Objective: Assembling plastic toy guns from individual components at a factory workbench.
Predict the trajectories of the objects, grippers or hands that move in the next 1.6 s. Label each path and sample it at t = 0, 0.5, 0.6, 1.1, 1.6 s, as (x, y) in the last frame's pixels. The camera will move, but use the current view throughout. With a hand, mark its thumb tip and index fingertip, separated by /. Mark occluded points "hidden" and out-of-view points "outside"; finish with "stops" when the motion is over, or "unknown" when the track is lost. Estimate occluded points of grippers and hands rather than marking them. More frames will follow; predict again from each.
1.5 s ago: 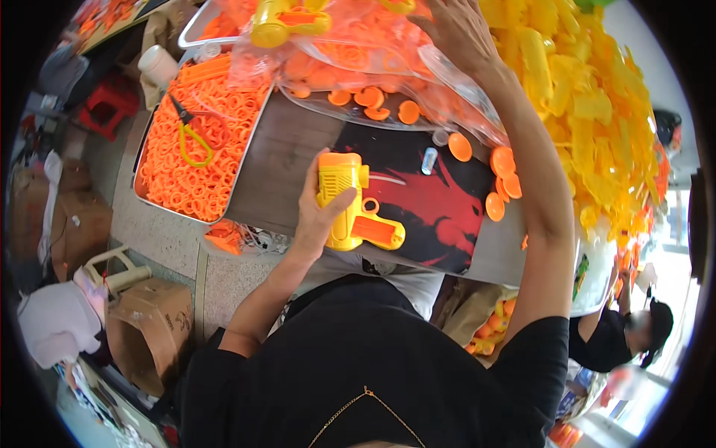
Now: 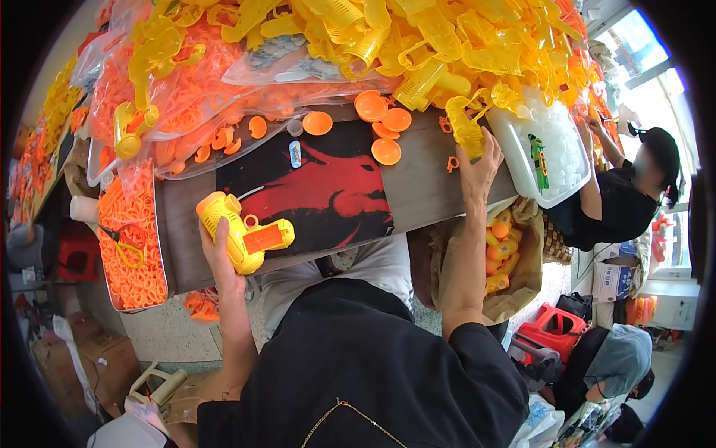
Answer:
yellow toy gun shell half: (465, 125) (466, 135) (476, 147) stops
round orange cap: (396, 119) (396, 119) (396, 119) (393, 105) (401, 123)
right hand: (460, 148)/(485, 128) (469, 156)/(484, 134) (445, 146)/(448, 123) (407, 114)/(401, 100) (426, 132)/(418, 118)

